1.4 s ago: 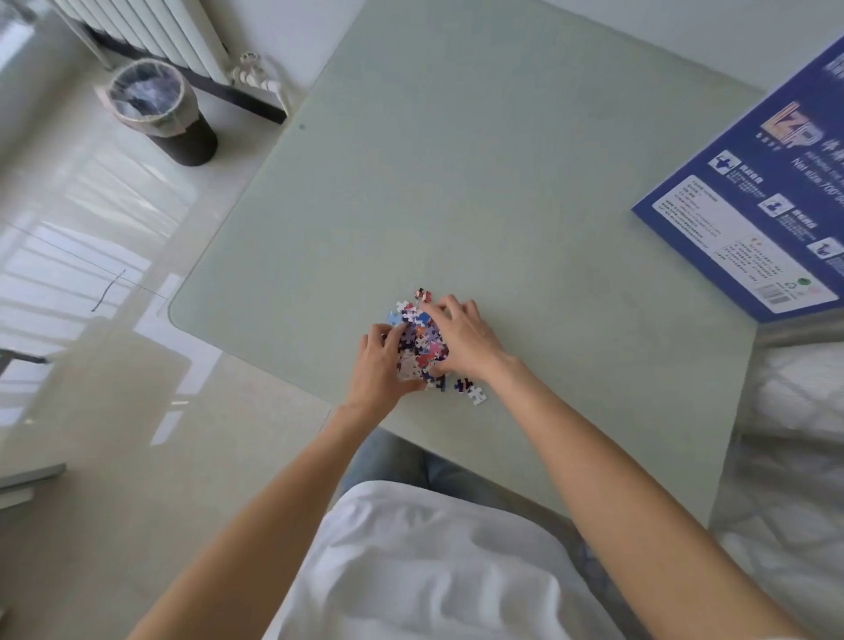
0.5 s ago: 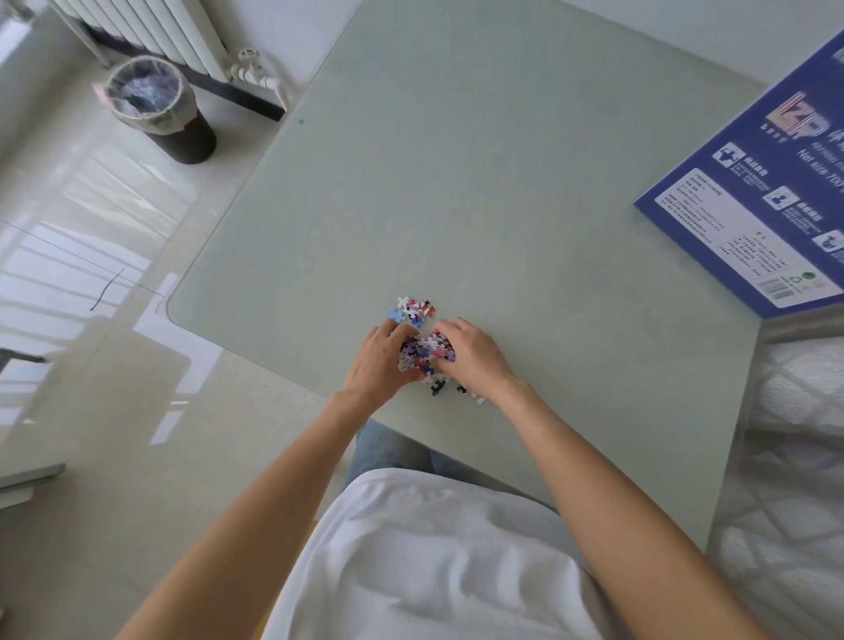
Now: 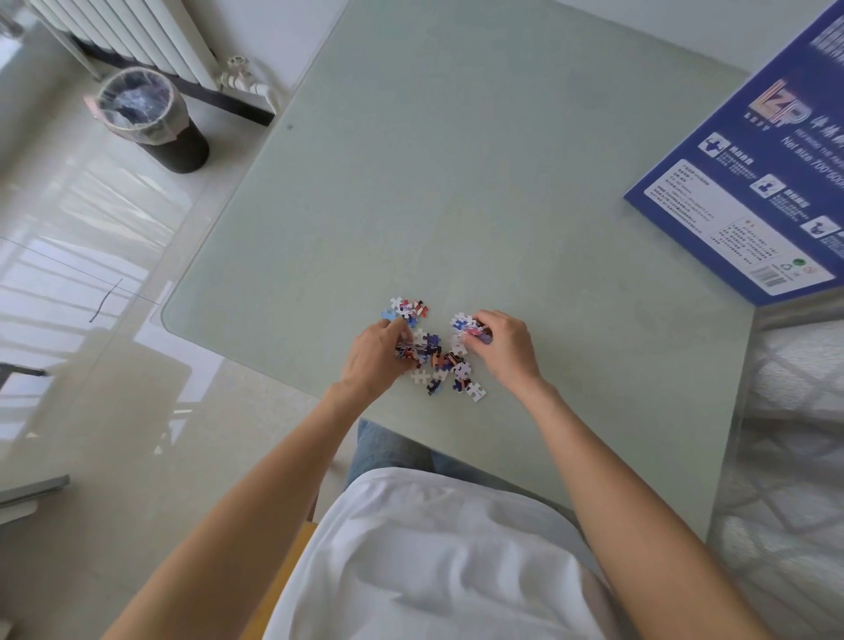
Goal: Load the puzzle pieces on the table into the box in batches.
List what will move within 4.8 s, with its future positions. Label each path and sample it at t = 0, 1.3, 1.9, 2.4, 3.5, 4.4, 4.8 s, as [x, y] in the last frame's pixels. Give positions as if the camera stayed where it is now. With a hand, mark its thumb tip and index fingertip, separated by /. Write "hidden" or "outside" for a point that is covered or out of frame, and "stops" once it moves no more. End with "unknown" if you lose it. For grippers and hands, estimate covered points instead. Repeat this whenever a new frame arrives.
handful of white and blue puzzle pieces: [470, 327] outside outside hidden hidden hidden hidden
handful of dark and red puzzle pieces: [402, 346] outside hidden hidden hidden hidden hidden
left hand: [409, 360]/[408, 338] outside outside outside [431, 388]/[411, 329] [419, 378]/[421, 322] [420, 375]/[422, 328]
right hand: [461, 335]/[471, 325] outside outside outside [462, 362]/[454, 344] [425, 383]/[438, 317] [429, 372]/[439, 332]

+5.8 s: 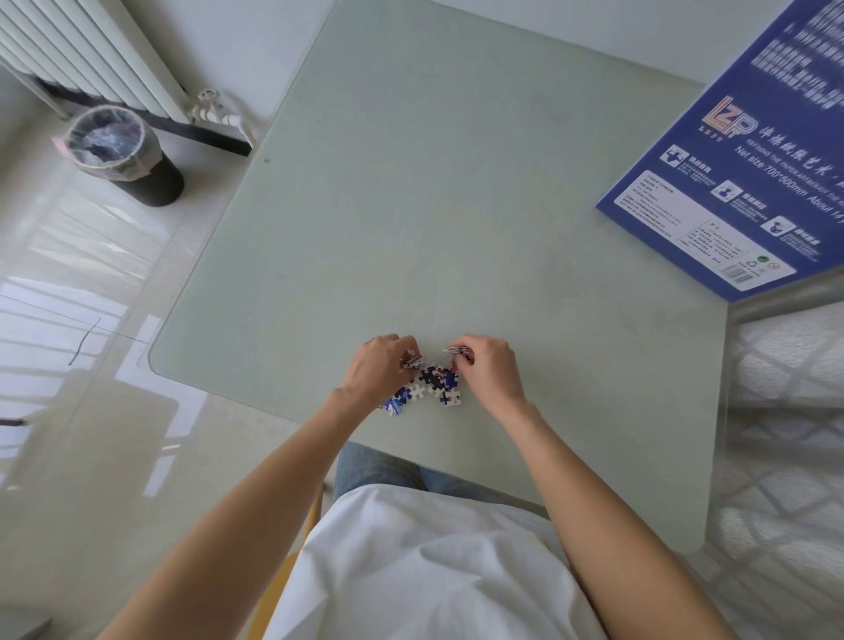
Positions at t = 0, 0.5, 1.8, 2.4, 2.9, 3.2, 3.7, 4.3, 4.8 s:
small bunch of puzzle pieces: [410, 362] [436, 317] outside hidden hidden hidden hidden hidden hidden
small bunch of puzzle pieces: [460, 352] [524, 330] outside hidden hidden hidden hidden hidden hidden
small bunch of puzzle pieces: hidden hidden hidden hidden [415, 371] [392, 399] [402, 377] [408, 380] [406, 359]
small bunch of puzzle pieces: hidden hidden hidden hidden [445, 378] [426, 379] [427, 378] [426, 375] [433, 358]
left hand: [418, 368]/[417, 351] [452, 327]/[451, 317] outside outside [403, 360]/[395, 314] [387, 413]/[384, 368] [410, 396]/[402, 357] [425, 391]/[413, 359] [403, 362]/[410, 353]
right hand: [458, 354]/[451, 349] [511, 337]/[508, 337] outside outside [482, 355]/[479, 322] [443, 390]/[426, 355] [422, 401]/[420, 331] [425, 382]/[418, 357] [430, 364]/[424, 355]

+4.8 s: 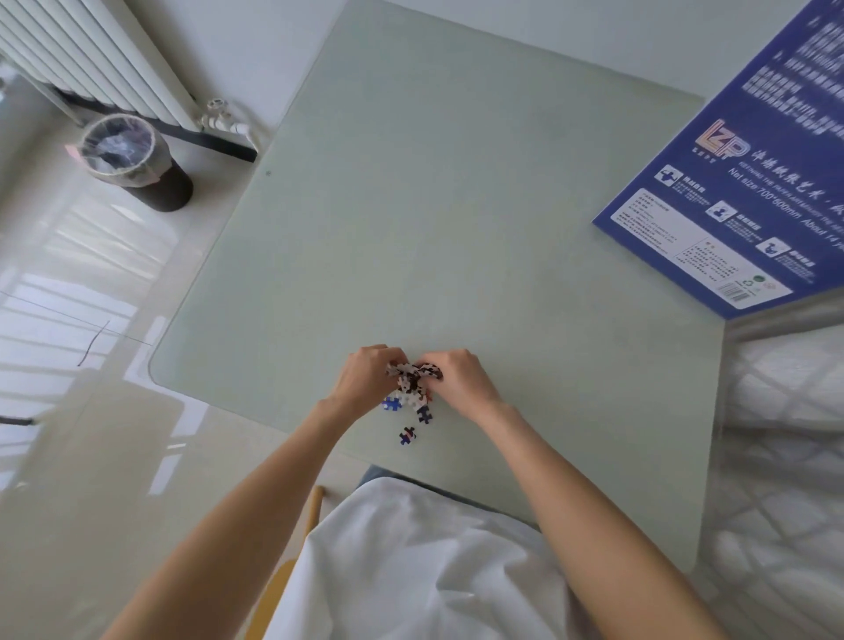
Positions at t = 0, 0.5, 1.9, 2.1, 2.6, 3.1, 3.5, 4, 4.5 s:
small bunch of puzzle pieces: [400, 371] [453, 304] hidden hidden hidden hidden hidden hidden hidden
small bunch of puzzle pieces: [426, 371] [507, 323] hidden hidden hidden hidden hidden hidden hidden
left hand: [397, 374]/[404, 365] [459, 312]/[464, 309] outside outside [526, 268]/[536, 256] [398, 418]/[414, 355] [357, 420]/[362, 363] [374, 396]/[379, 372] [388, 383]/[392, 363]
right hand: [423, 377]/[418, 367] [494, 326]/[490, 319] outside outside [572, 318]/[558, 302] [405, 445]/[436, 377] [422, 415]/[432, 381] [425, 406]/[446, 387] [433, 394]/[440, 382]

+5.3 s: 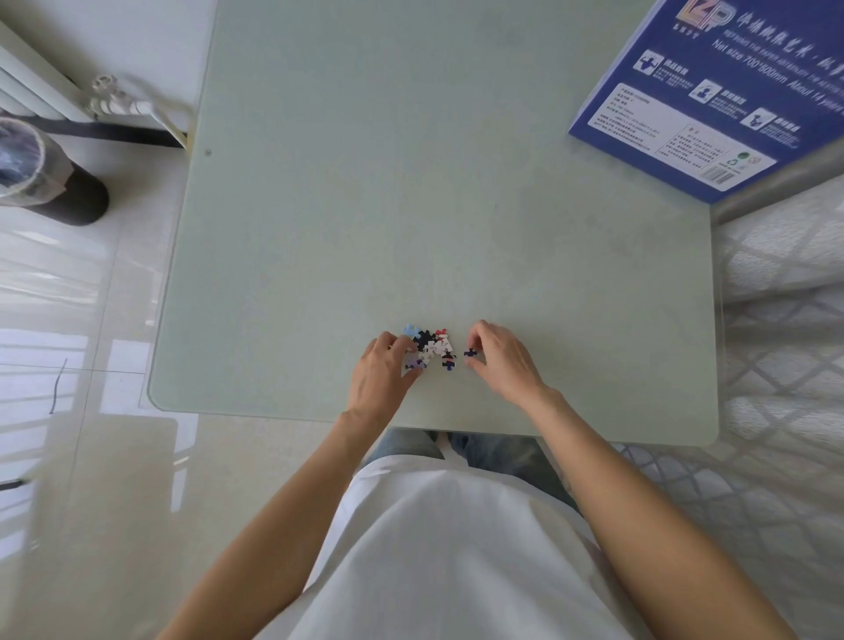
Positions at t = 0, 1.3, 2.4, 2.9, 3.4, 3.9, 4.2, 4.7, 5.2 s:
cluster of black and white puzzle pieces: [433, 346] [424, 352] [395, 348] [379, 363] [379, 357] [384, 352] [367, 351] [361, 356] [415, 325]
left hand: [419, 365]/[409, 350] [418, 364]/[412, 337] [384, 326]/[414, 337] [375, 340]/[390, 334] [376, 335]/[392, 330] [373, 326]/[394, 323] [361, 324]/[381, 320] [360, 330]/[376, 324] [423, 298]/[437, 300]
right hand: [466, 358]/[472, 347] [428, 358]/[427, 331] [393, 362]/[401, 343] [438, 372]/[438, 354] [454, 366]/[452, 366] [431, 349]/[431, 340] [416, 372]/[422, 362] [412, 368]/[417, 364] [463, 307]/[466, 304]

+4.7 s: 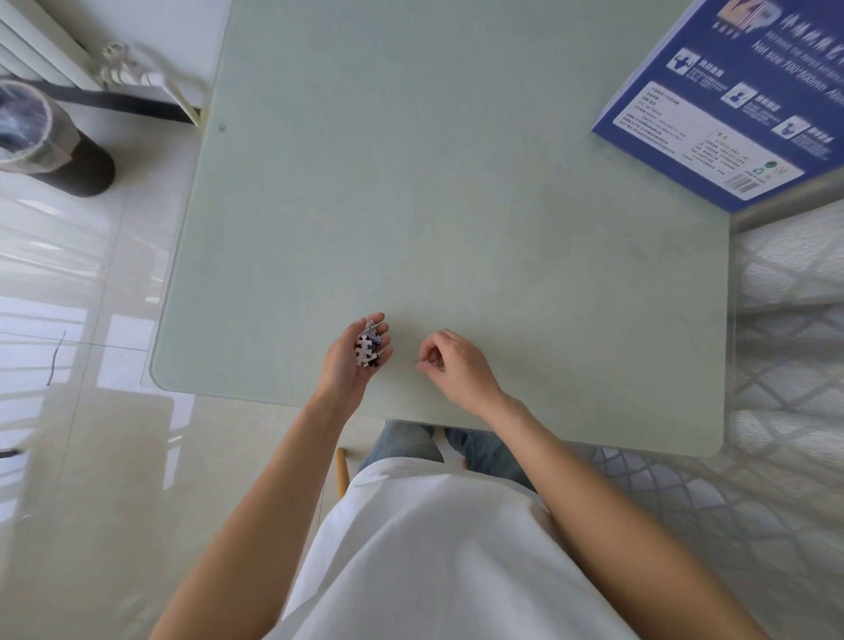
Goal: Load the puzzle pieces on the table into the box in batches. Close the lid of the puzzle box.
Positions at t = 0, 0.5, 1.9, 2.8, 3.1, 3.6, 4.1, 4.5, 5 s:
blue jigsaw puzzle box: [736, 98] [736, 98] [736, 98] outside outside outside outside outside outside
cluster of black and white puzzle pieces: [368, 347] [426, 318] outside hidden hidden hidden hidden hidden hidden
left hand: [368, 321]/[385, 315] [436, 291]/[450, 294] outside outside outside outside outside outside outside
right hand: [419, 361]/[424, 358] [477, 303]/[479, 300] outside outside outside outside outside outside outside

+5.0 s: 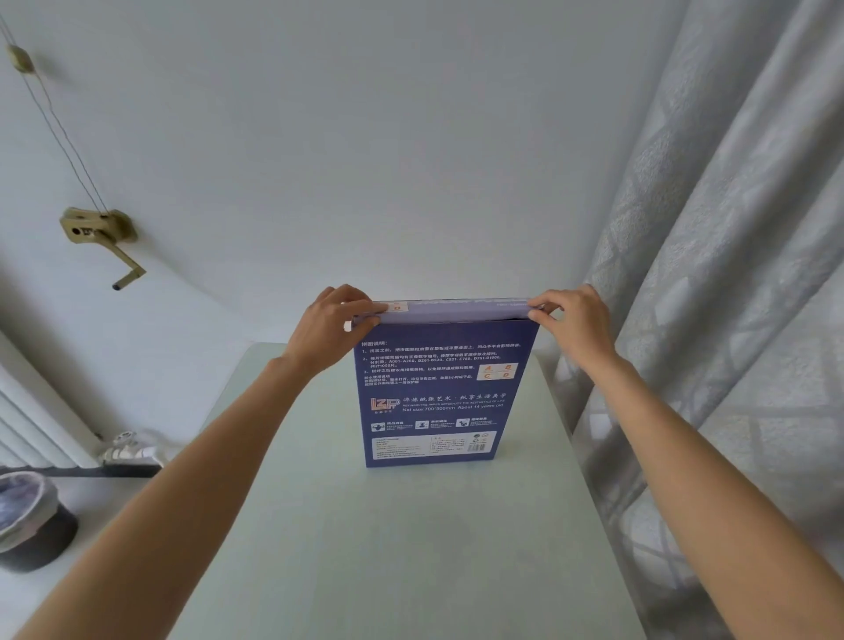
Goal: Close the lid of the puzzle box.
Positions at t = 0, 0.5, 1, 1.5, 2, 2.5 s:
blue jigsaw puzzle box: [438, 377] [438, 381] [444, 386] [449, 388] [404, 389] [392, 441]
left hand: [373, 317]/[381, 306] [429, 342]/[435, 304] [419, 350]/[432, 308] [420, 366]/[418, 316] [358, 404]/[371, 370] [357, 531]/[382, 470]
right hand: [532, 310]/[532, 303] [529, 309]/[534, 311] [528, 326]/[518, 308] [524, 345]/[523, 328] [466, 409]/[476, 383] [455, 524]/[476, 481]

